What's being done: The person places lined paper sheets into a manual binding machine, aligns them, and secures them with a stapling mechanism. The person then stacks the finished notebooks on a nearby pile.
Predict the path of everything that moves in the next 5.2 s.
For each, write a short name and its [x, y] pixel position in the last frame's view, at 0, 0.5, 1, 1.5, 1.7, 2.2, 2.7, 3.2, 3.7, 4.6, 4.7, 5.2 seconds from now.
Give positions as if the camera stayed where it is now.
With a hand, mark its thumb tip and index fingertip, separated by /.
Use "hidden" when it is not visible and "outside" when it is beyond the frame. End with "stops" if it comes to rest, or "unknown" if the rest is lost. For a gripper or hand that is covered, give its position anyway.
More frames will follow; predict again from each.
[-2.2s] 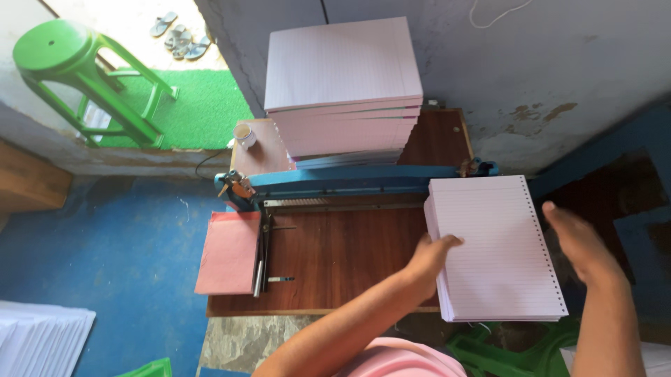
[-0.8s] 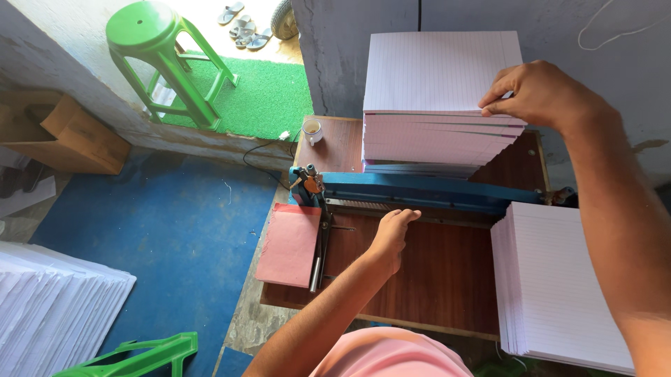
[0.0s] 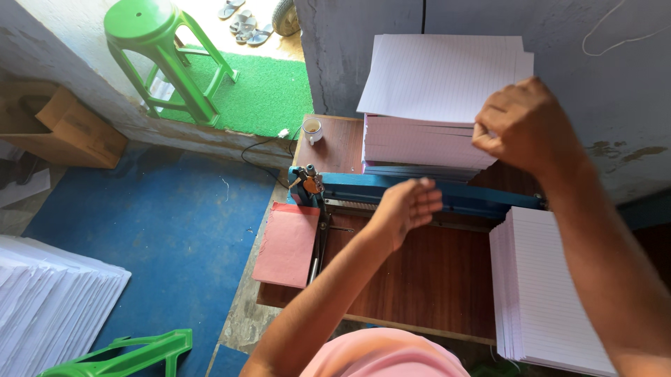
bunch of lined paper sheets: [445, 78] [446, 96] [438, 122] [428, 149] [411, 179] [385, 253] [381, 250] [381, 242] stops
left hand: [426, 181]/[434, 183] [414, 121]/[422, 130] [402, 159]/[409, 169] [363, 168]/[370, 168] [348, 205]/[353, 197] [342, 272]/[349, 276] [344, 268]/[351, 271] [346, 254]/[351, 257] [342, 256]/[347, 258] [344, 264]/[349, 264] stops
right hand: [482, 118]/[485, 123] [492, 139]/[500, 139] [502, 152]/[492, 154] [478, 190]/[470, 186] [456, 225]/[447, 216] [431, 281]/[424, 276] [425, 267]/[420, 269] [433, 265]/[431, 266] stops

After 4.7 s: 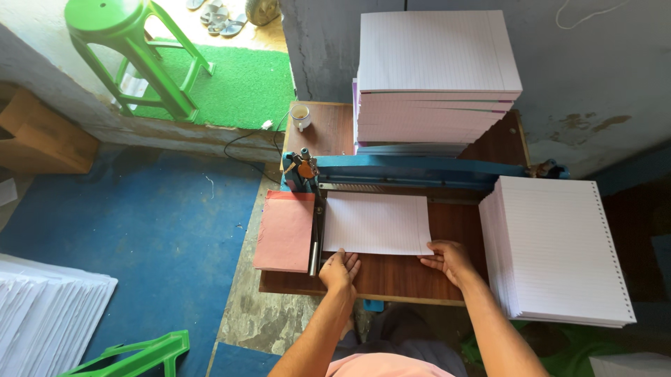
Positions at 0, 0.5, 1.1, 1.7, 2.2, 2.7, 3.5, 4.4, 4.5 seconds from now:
bunch of lined paper sheets: [377, 222] [378, 222] [376, 222] [376, 223] [375, 224] [376, 223] [420, 190] [520, 237] [539, 243]
left hand: [339, 247]/[345, 247] [339, 247]/[344, 247] [338, 245]/[345, 245] [338, 247]/[344, 247] [352, 258]/[356, 258] [376, 252]/[386, 233] [379, 195]/[386, 179] [476, 220]/[471, 218] [496, 224]/[490, 221]
right hand: [429, 240]/[423, 242] [429, 240]/[423, 242] [428, 239]/[422, 241] [427, 238]/[421, 241] [422, 242]/[420, 242] [428, 242]/[425, 243] [428, 217]/[430, 200] [565, 240]/[568, 237] [587, 247]/[590, 245]

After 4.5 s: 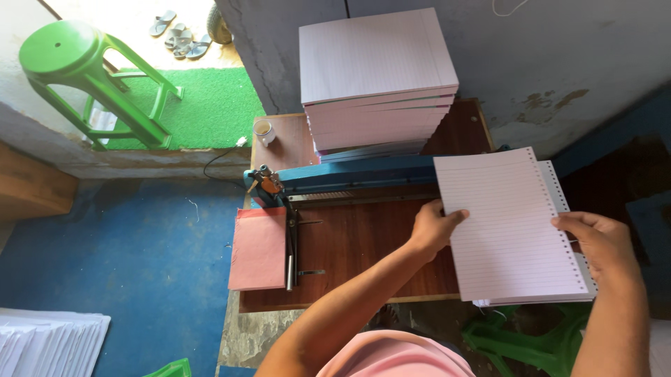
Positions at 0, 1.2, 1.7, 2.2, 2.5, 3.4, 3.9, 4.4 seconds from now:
bunch of lined paper sheets: [507, 225] [523, 234] [524, 233] [514, 230] stops
left hand: [465, 212]/[460, 210] [490, 228]/[470, 220] [497, 224]/[481, 227] [440, 208]/[430, 206] [411, 212]/[411, 211] [380, 213]/[386, 208] [376, 212]/[381, 208] [366, 184]/[375, 184]
right hand: [555, 223]/[559, 220] [570, 223]/[582, 232] [577, 214]/[576, 219] [510, 141]/[524, 129] [422, 93]/[426, 77] [409, 90]/[408, 81] [414, 90]/[412, 80] [401, 84]/[405, 87]

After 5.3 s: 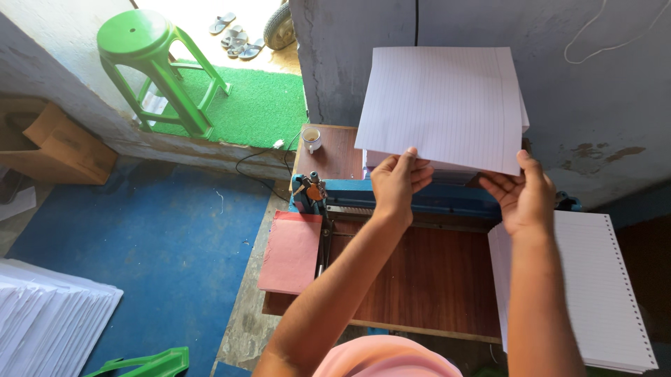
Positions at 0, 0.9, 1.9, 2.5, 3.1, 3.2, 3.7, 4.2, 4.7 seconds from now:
bunch of lined paper sheets: [441, 108] [421, 168] [385, 256] [381, 246] stops
left hand: [411, 149]/[419, 159] [358, 200]/[361, 196] [345, 275]/[350, 275] [344, 258]/[347, 259] [342, 257]/[345, 258] [341, 260]/[344, 260] [341, 269]/[346, 269] stops
right hand: [523, 155]/[511, 155] [473, 218]/[468, 204] [428, 283]/[426, 277] [424, 264]/[420, 263] [432, 266]/[426, 268] stops

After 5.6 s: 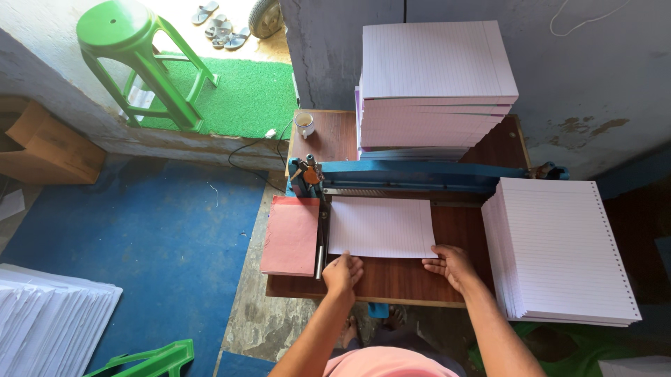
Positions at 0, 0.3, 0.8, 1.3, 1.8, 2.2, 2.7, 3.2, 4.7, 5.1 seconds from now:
bunch of lined paper sheets: [382, 226] [384, 229] [394, 226] [429, 193] [468, 216] [554, 249] [579, 255] [579, 251] [579, 245] [579, 245]
left hand: [348, 248]/[354, 254] [378, 275]/[374, 261] [391, 242]/[396, 232] [387, 193]/[391, 185] [422, 201]/[423, 200] [498, 229]/[495, 232] [519, 244]/[515, 239] [517, 237]/[510, 230] [462, 188]/[463, 187] [416, 150]/[417, 146]
right hand: [432, 241]/[425, 245] [434, 249]/[430, 253] [452, 231]/[441, 235] [449, 207]/[442, 198] [515, 214]/[511, 213] [601, 245]/[603, 241] [622, 255]/[629, 252] [616, 250]/[622, 246] [566, 146]/[583, 133] [510, 103]/[510, 81]

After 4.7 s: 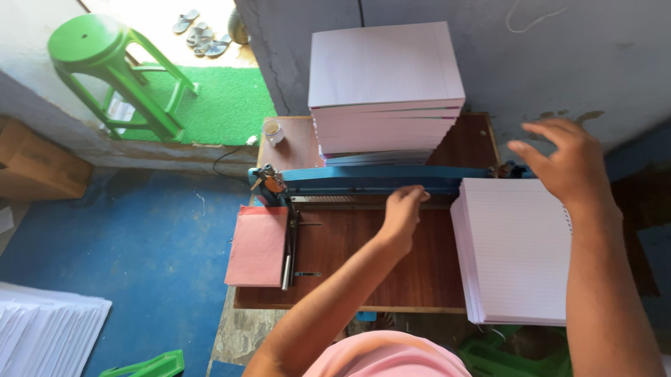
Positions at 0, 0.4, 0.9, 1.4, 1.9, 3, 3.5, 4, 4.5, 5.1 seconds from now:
bunch of lined paper sheets: [384, 64] [384, 64] [384, 64] [383, 63] [381, 62] [388, 88] [385, 81] [390, 63] [399, 86] [367, 216]
left hand: [421, 191]/[424, 189] [369, 156]/[372, 151] [367, 153]/[369, 149] [375, 150]/[378, 146] [381, 144]/[387, 143] [388, 116]/[398, 127] [389, 115]/[399, 125] [383, 108]/[396, 123] [341, 150]/[359, 141] [316, 254]/[323, 256]
right hand: [514, 146]/[530, 131] [457, 104]/[456, 82] [459, 99]/[453, 85] [459, 100]/[456, 82] [454, 96]/[458, 84] [470, 119]/[464, 129] [452, 108]/[446, 115] [458, 91]/[454, 94] [475, 142]/[465, 140] [432, 256]/[421, 251]

